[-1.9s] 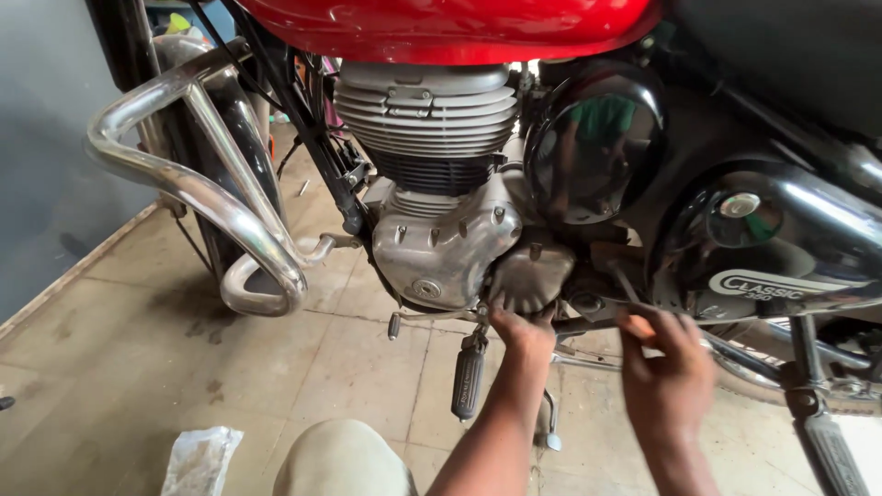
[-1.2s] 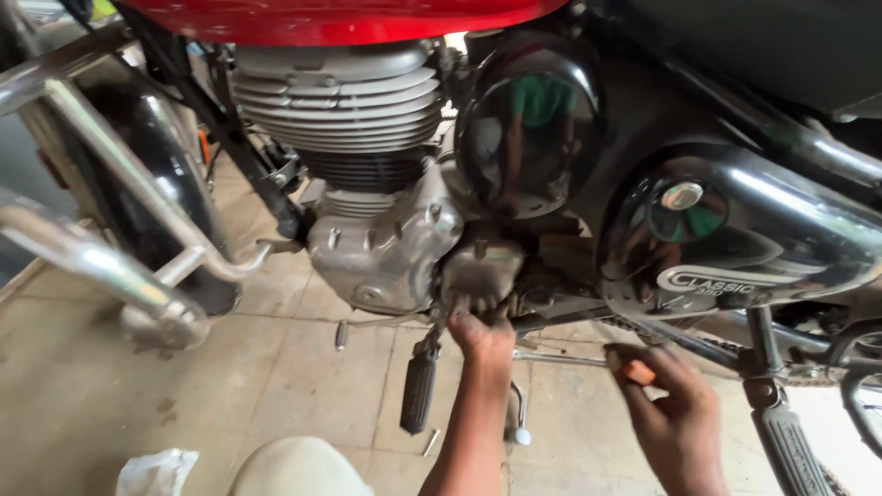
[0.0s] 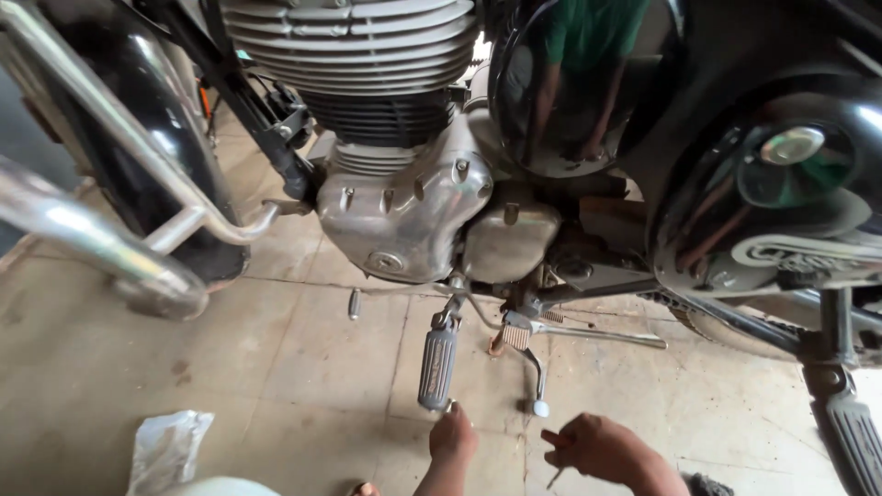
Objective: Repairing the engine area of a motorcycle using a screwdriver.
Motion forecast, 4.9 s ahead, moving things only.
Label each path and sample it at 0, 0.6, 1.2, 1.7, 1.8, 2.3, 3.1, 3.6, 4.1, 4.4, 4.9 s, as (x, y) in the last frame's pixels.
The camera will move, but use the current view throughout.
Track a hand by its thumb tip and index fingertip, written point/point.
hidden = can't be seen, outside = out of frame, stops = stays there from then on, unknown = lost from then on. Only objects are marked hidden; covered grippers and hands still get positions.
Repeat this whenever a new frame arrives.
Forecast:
orange T-handle screwdriver: (564, 466) (564, 452) (615, 397) (601, 409) (604, 406) (602, 398) (584, 389) (571, 363) (550, 366) (545, 365) (543, 371)
long silver bolt: hidden hidden (519, 389) (520, 415) (524, 412) (520, 398) (539, 309) (538, 290) stops
left hand: (463, 425)/(457, 412) (476, 435)/(466, 430) (505, 393)/(521, 399) (529, 401)/(536, 411) (527, 400)/(535, 411) (527, 391)/(535, 398) (535, 377)/(519, 345) (500, 368)/(495, 354) (519, 343)/(526, 340) (530, 347)/(539, 344) (543, 360)/(549, 363)
right hand: (549, 454)/(567, 458) (552, 441)/(567, 444) (625, 388)/(625, 400) (614, 399)/(614, 404) (617, 397)/(618, 403) (614, 386)/(617, 402) (599, 399)/(582, 379) (578, 375)/(566, 355) (547, 383)/(549, 371) stops

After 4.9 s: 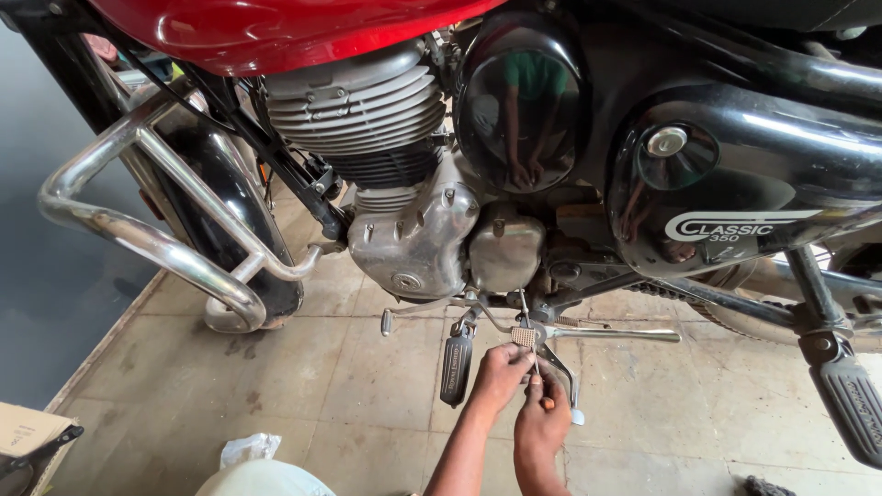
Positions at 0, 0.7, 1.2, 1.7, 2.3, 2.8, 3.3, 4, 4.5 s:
orange T-handle screwdriver: (535, 368) (518, 352) (511, 360) (502, 352) stops
left hand: (533, 357)/(540, 360) (522, 355)/(526, 368) (421, 324)/(398, 305) (420, 352)/(391, 312) (421, 351)/(390, 314) (417, 350)/(389, 313) stops
right hand: (536, 378)/(539, 365) (498, 394)/(520, 363) (493, 377)/(510, 365) (486, 371)/(488, 369) (539, 351)/(500, 358) (523, 380)/(525, 368) (524, 363)/(491, 363) (524, 374)/(503, 370) (521, 367)/(497, 365)

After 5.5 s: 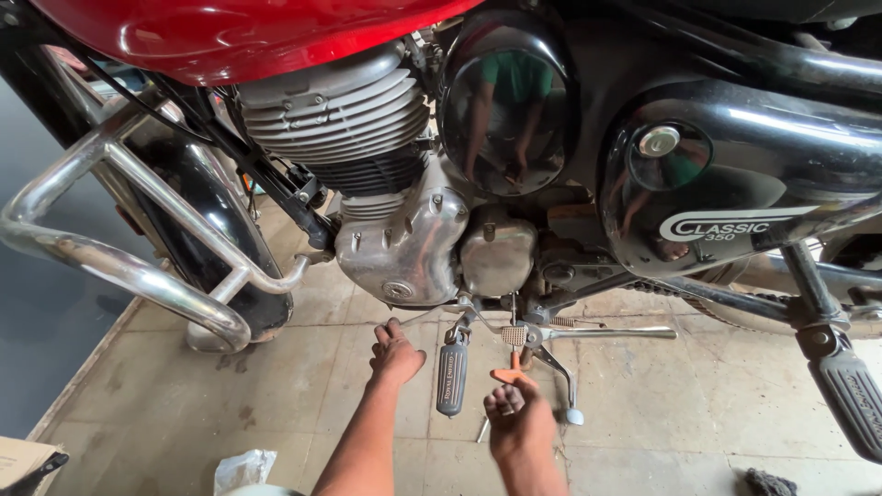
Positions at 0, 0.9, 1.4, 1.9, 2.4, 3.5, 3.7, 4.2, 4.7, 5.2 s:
right hand: (520, 378)/(516, 377) (524, 372)/(497, 371) (522, 370)/(500, 372) (528, 370)/(499, 369) (494, 373)/(485, 379) (492, 380)/(531, 367) (516, 372)/(496, 366) (491, 379)/(535, 381) (524, 369)/(490, 369) (529, 372)/(496, 370)

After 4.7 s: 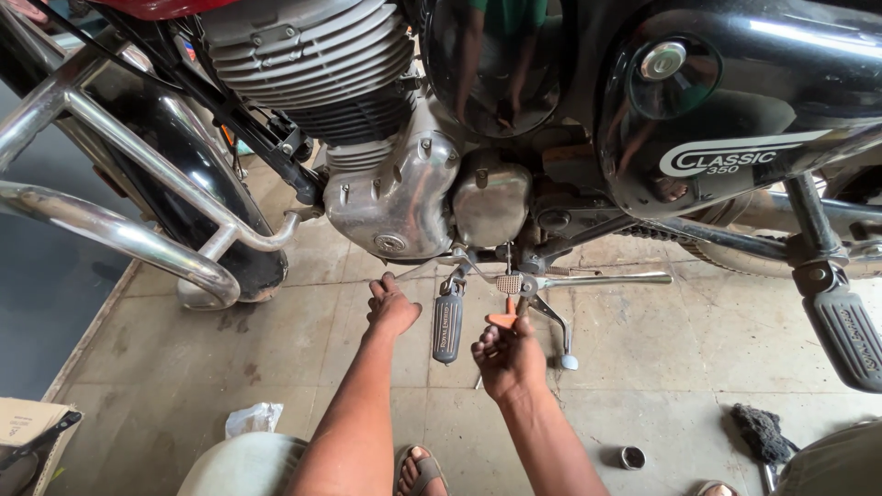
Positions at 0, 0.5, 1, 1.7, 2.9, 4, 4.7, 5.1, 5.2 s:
right hand: (527, 318)/(493, 318) (532, 320)/(498, 319) (534, 319)/(499, 321) (533, 323)/(512, 323) (535, 311)/(512, 310) (543, 322)/(512, 328) stops

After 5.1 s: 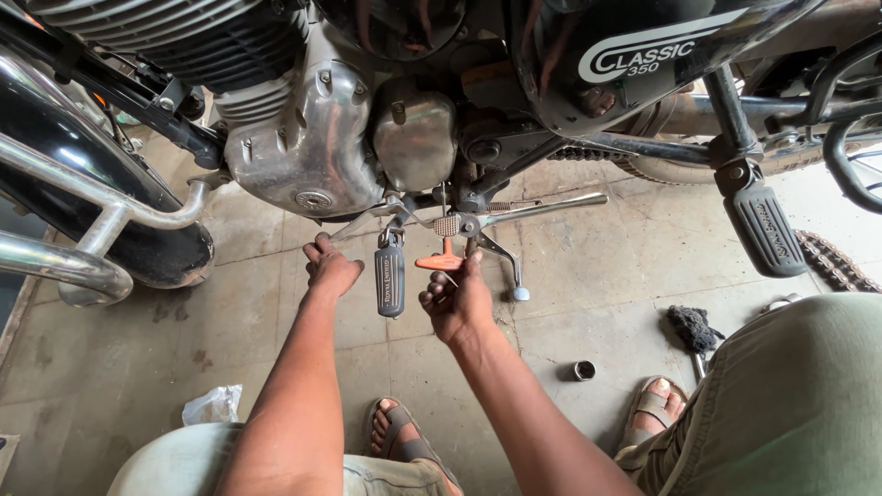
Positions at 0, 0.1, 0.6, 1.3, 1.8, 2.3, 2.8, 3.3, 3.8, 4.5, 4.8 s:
orange T-handle screwdriver: (448, 244) (449, 243) (447, 249) (442, 245) (438, 232) (460, 304) (482, 336) (481, 335) (449, 324) (430, 342) (425, 345)
long silver bolt: (435, 328) (435, 328) (435, 328) (435, 328) (435, 328) (435, 328) (435, 328) (449, 328) (393, 315) (381, 325) (378, 333)
left hand: (362, 266)/(324, 235) (362, 266)/(324, 235) (359, 269)/(324, 243) (357, 268)/(319, 239) (358, 271)/(318, 240) (342, 254)/(300, 230) (433, 333)/(423, 326) (437, 333)/(437, 332) (379, 314)/(384, 313) (363, 315)/(373, 323) (359, 315)/(368, 324)
right hand: (479, 253)/(444, 264) (476, 254)/(451, 265) (453, 271)/(457, 264) (428, 255)/(453, 256) (445, 227)/(432, 245) (447, 307)/(459, 317) (471, 344)/(487, 349) (471, 340)/(483, 348) (454, 331)/(447, 332) (438, 350)/(433, 350) (432, 352)/(434, 343)

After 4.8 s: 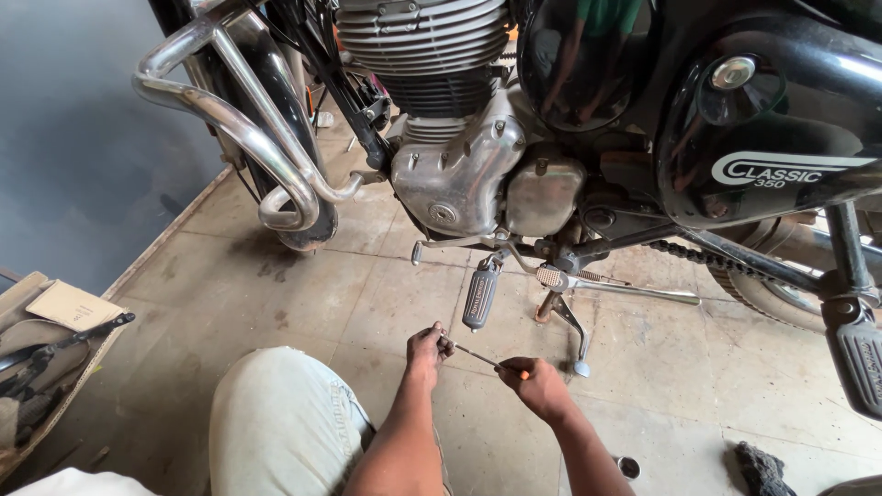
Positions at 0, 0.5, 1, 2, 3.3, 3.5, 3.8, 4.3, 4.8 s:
orange T-handle screwdriver: (496, 365) (499, 370) (503, 366) (528, 311) (529, 307) (526, 305) (515, 297) (508, 300) (505, 324)
long silver bolt: (449, 343) (457, 345) (462, 329) (521, 248) (522, 248) (523, 245) (523, 241) (518, 241) hidden
black rubber footpeg: (478, 298) (478, 298) (478, 298) (481, 294) (479, 293) (482, 294) (485, 295) (482, 286) (505, 253)
left hand: (438, 322)/(443, 333) (443, 323)/(450, 335) (454, 310)/(464, 324) (497, 299)/(481, 304) (496, 299)/(480, 306) (496, 302)/(477, 305) (498, 303)/(472, 302) (505, 296)/(479, 279) (549, 255)/(522, 260)
right hand: (501, 372)/(503, 367) (501, 377)/(499, 378) (507, 372)/(501, 372) (527, 324)/(518, 321) (528, 319)/(523, 318) (518, 312)/(522, 314) (496, 314)/(518, 301) (494, 312)/(505, 302) (486, 310)/(492, 310)

